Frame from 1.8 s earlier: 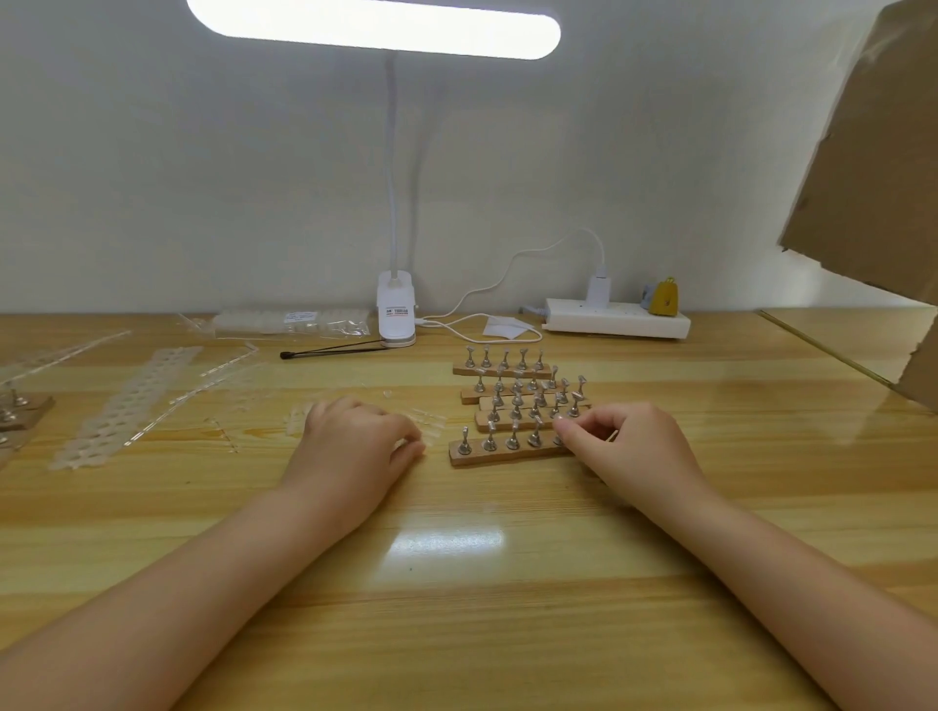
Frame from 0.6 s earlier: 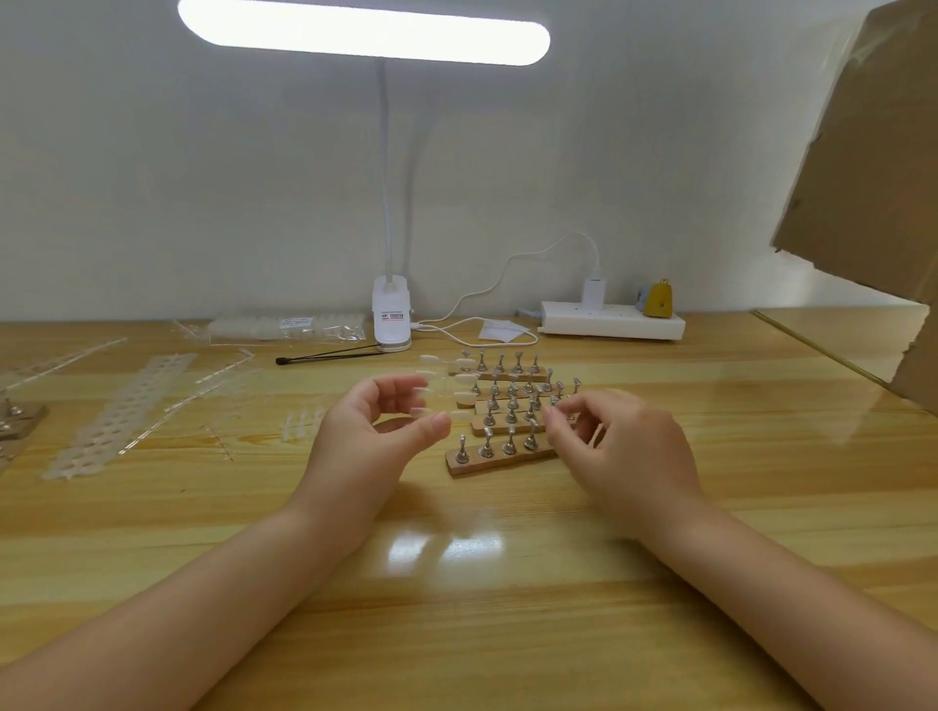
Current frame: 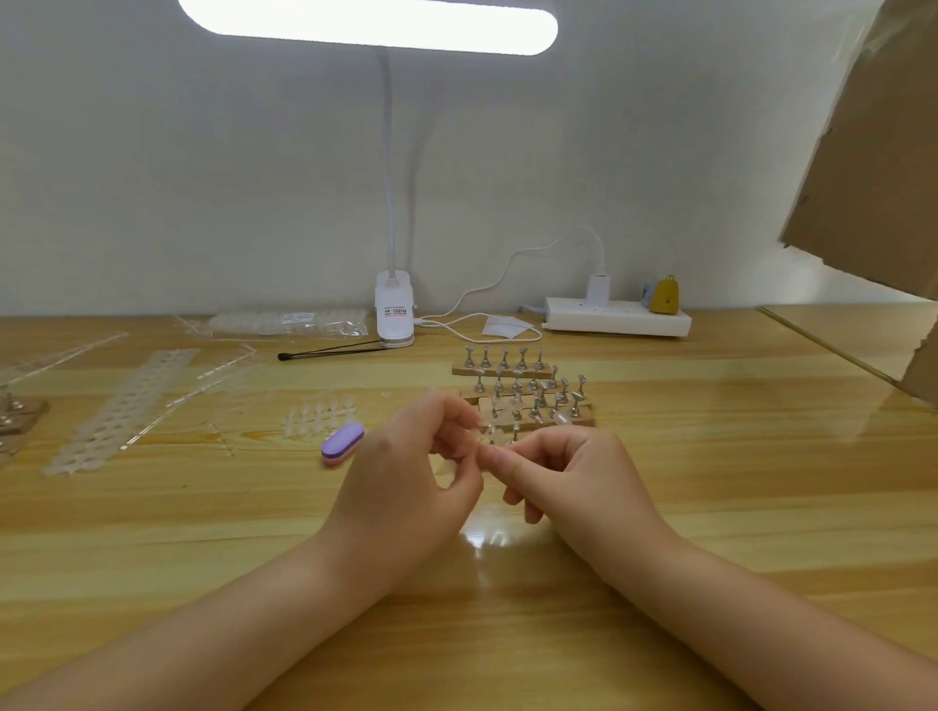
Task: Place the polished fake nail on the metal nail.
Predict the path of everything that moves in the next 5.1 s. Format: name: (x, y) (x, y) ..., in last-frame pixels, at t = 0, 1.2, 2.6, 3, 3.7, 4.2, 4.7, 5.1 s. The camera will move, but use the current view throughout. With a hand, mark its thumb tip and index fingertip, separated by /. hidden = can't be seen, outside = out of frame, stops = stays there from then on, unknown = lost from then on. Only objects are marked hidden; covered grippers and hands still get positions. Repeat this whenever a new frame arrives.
purple and pink nail buffer: (343, 443) (400, 397) (468, 441) (468, 460) (483, 505) stops
clear strip of fake nails: (491, 416) (427, 443) hidden hidden hidden hidden hidden hidden
translucent fake nail: (485, 444) (501, 429) (515, 428) (537, 405) (500, 445) (546, 436) (533, 424) (522, 432)
left hand: (475, 454)/(482, 423) (414, 397)/(421, 369) (484, 448)/(468, 426) (483, 465)/(475, 449) (521, 477)/(512, 449) (465, 450)/(451, 432) (476, 449)/(460, 435) (481, 433)/(471, 414)
right hand: (475, 451)/(486, 472) (513, 438)/(498, 440) (521, 431)/(518, 441) (535, 405)/(532, 427) (501, 446)/(502, 469) (548, 451)/(560, 463) (532, 423)/(536, 436) (526, 445)/(527, 448)

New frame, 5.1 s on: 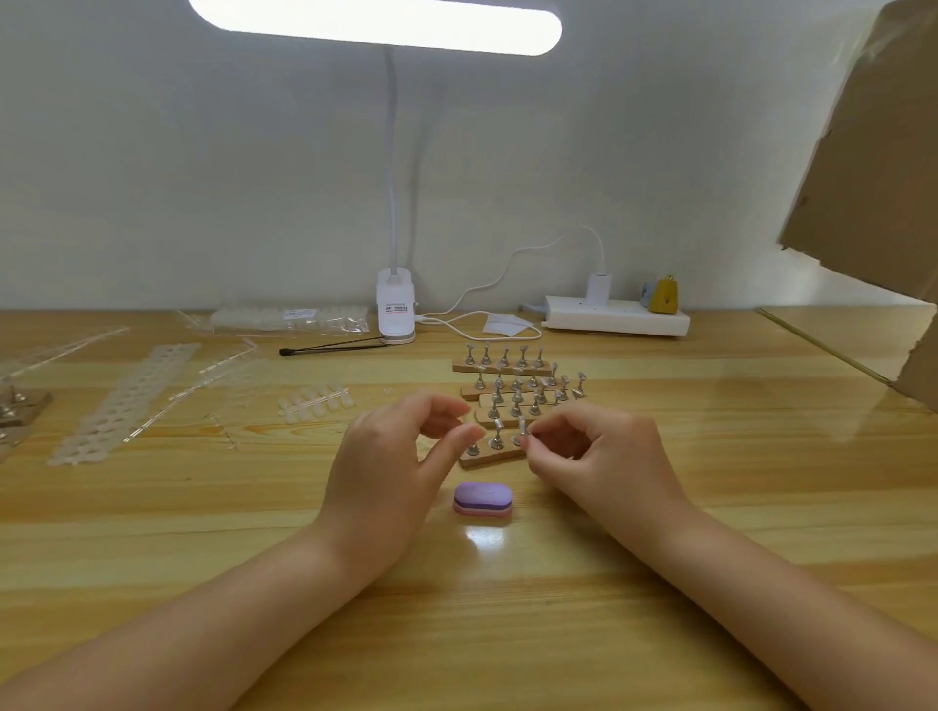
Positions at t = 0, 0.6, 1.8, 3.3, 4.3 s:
clear strip of fake nails: hidden hidden hidden (430, 400) (484, 419)
translucent fake nail: (523, 428) (494, 436) (542, 412) (543, 420) hidden
left hand: (483, 428)/(473, 409) (505, 449)/(496, 428) (461, 412)/(471, 394) (428, 424)/(428, 419) (475, 436)/(466, 447)
right hand: (526, 441)/(527, 444) (500, 453)/(489, 434) (539, 418)/(546, 439) (539, 421)/(532, 426) (489, 435)/(493, 453)

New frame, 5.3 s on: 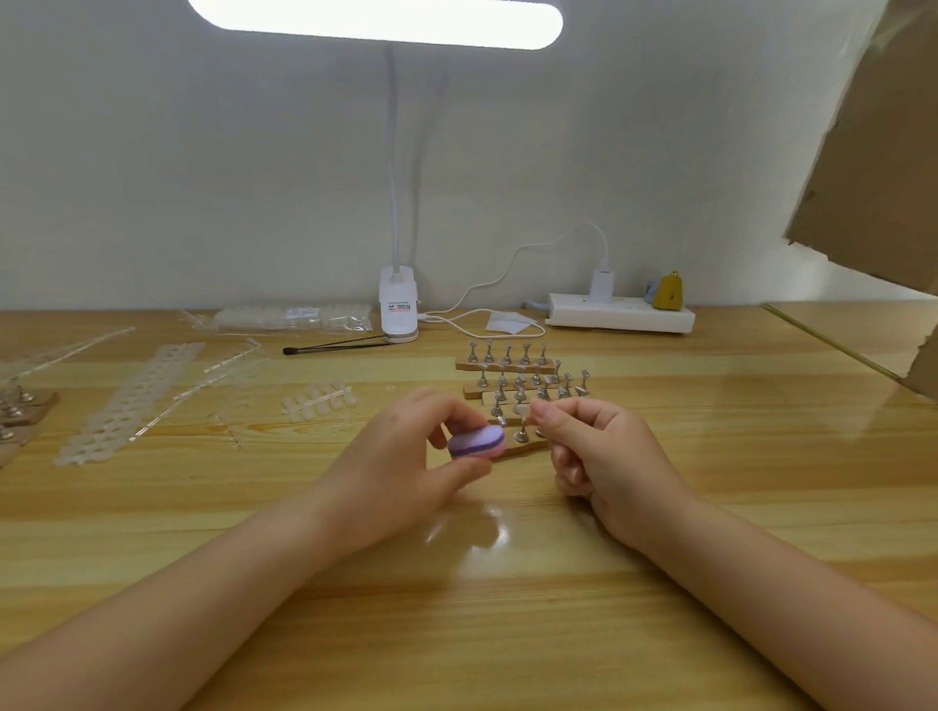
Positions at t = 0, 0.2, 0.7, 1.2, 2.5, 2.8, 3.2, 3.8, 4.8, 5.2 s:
purple and pink nail buffer: (476, 443) (489, 438) (468, 433) (499, 436) (516, 450) (506, 438) (504, 433) (492, 429) (528, 455) (488, 432)
translucent fake nail: (529, 409) (514, 422) (507, 428) (519, 420) hidden hidden (521, 423) stops
left hand: (489, 462)/(492, 431) (498, 452)/(491, 424) (482, 446)/(464, 431) (509, 440)/(493, 415) (520, 445)/(516, 428) (516, 443)/(507, 413) (519, 461)/(507, 428) (507, 444)/(495, 401) (531, 443)/(537, 427) (495, 444)/(496, 408)
right hand: (531, 408)/(521, 425) (516, 423)/(506, 434) (513, 423)/(507, 439) (515, 422)/(510, 440) (507, 430)/(519, 448) (511, 425)/(519, 438) (527, 421)/(526, 432) (525, 419)/(520, 437) (508, 426)/(529, 443) (526, 415)/(525, 432)

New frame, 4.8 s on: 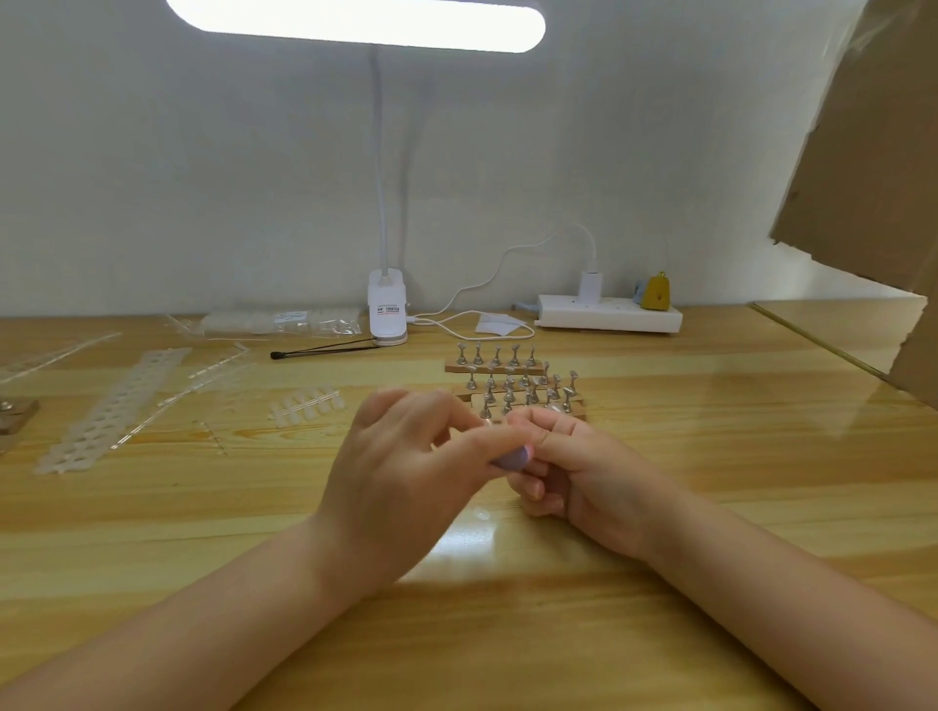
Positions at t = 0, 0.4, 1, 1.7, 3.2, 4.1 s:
purple and pink nail buffer: (513, 457) (474, 435) (475, 428) (480, 443) (523, 465) (478, 499)
translucent fake nail: (510, 424) (510, 423) (505, 430) (502, 440) hidden (493, 437)
left hand: (516, 445)/(523, 429) (481, 446)/(482, 411) (475, 424)/(477, 409) (484, 433)/(488, 417) (508, 441)/(514, 431) (510, 465)/(497, 438)
right hand: (495, 428)/(515, 445) (512, 417)/(511, 435) (506, 422)/(506, 445) (493, 433)/(506, 459) (493, 442)/(506, 461) (492, 419)/(490, 461)

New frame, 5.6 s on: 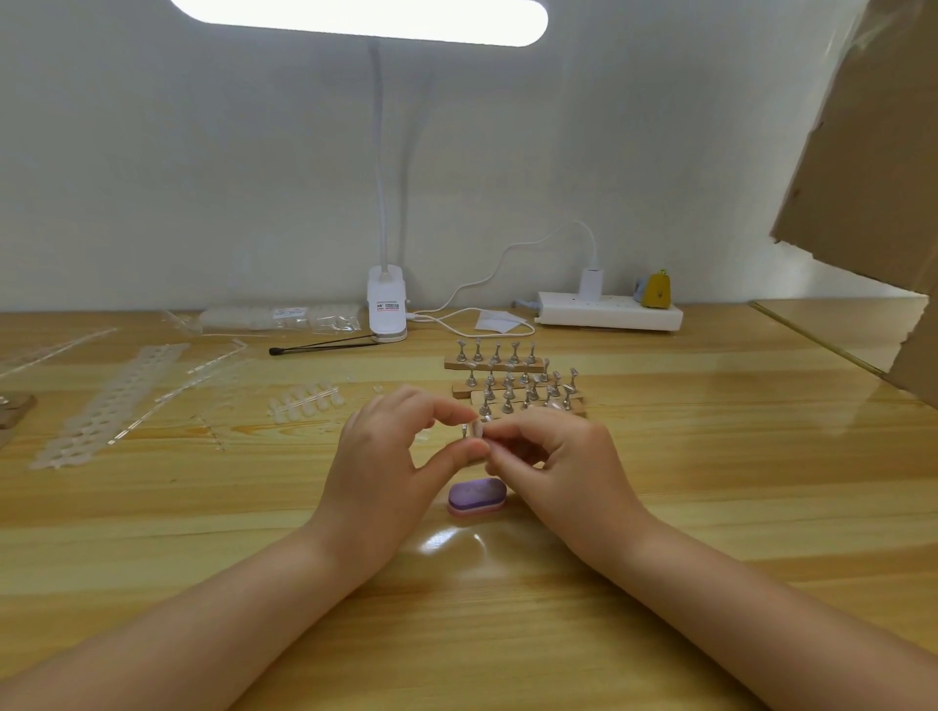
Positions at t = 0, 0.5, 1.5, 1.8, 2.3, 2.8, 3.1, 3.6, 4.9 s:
purple and pink nail buffer: (478, 495) (478, 495) (478, 495) (478, 495) (478, 495) (478, 495) (478, 495) (478, 495) (489, 425)
clear strip of fake nails: hidden hidden hidden hidden (410, 432) (461, 396) (471, 405) (397, 423) hidden
translucent fake nail: (478, 430) (481, 433) (487, 420) (505, 419) (509, 420) hidden hidden hidden hidden
translucent fake nail: hidden hidden hidden hidden hidden hidden (487, 419) (491, 425) (505, 437)
left hand: (488, 442)/(479, 415) (498, 448)/(487, 423) (464, 405)/(471, 419) (420, 379)/(442, 399) (403, 429)/(372, 439) (461, 432)/(462, 402) (464, 430)/(472, 412) (404, 426)/(398, 405) (483, 424)/(489, 401)
right hand: (480, 444)/(469, 436) (489, 445)/(475, 436) (490, 434)/(487, 429) (503, 425)/(501, 434) (514, 433)/(526, 458) (487, 418)/(478, 427) (486, 418)/(489, 431) (489, 427)/(495, 448) (497, 440)/(501, 443)

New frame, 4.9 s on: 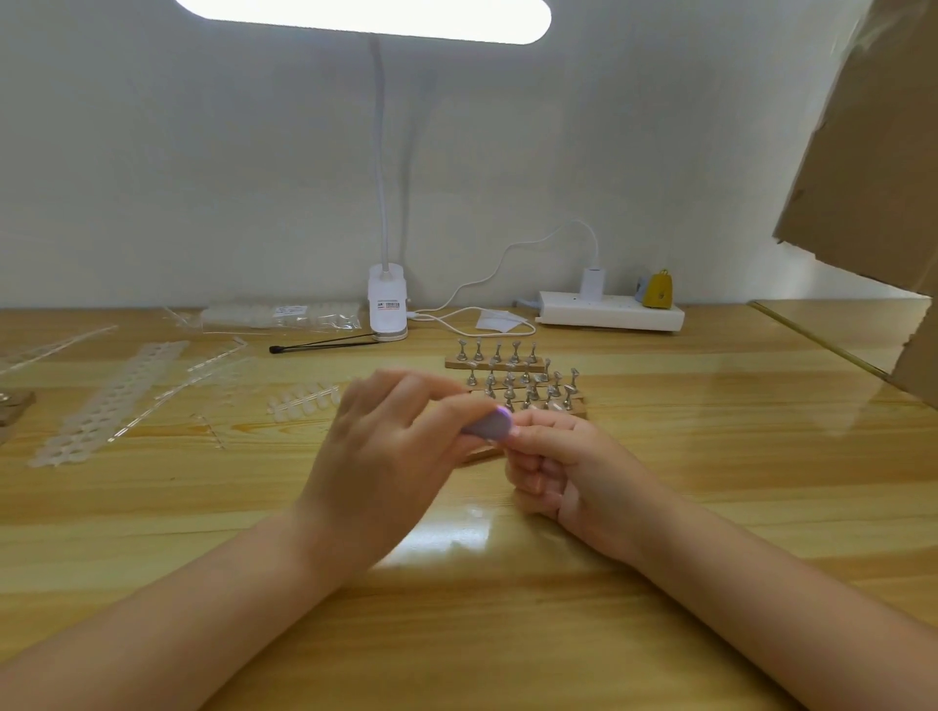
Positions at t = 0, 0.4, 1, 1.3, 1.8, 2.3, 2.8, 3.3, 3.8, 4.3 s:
purple and pink nail buffer: (490, 425) (482, 429) (507, 439) (487, 419) (477, 416) (482, 420) (499, 429) (462, 417) (513, 451) (491, 434)
translucent fake nail: (506, 437) (504, 429) (507, 419) (508, 414) (500, 417) (506, 412) (512, 420) (505, 432) stops
left hand: (484, 424)/(489, 401) (464, 428)/(486, 400) (485, 434)/(506, 415) (486, 430)/(494, 395) (481, 418)/(482, 393) (485, 432)/(490, 395) (480, 414)/(498, 403) (459, 416)/(493, 405) (496, 432)/(508, 421) (470, 418)/(493, 414)
right hand: (497, 440)/(502, 443) (507, 432)/(510, 440) (501, 442)/(496, 439) (505, 427)/(507, 430) (503, 424)/(505, 423) (504, 424)/(507, 423) (508, 426)/(501, 429) (510, 431)/(511, 438) (502, 442)/(503, 449) (504, 435)/(505, 445)

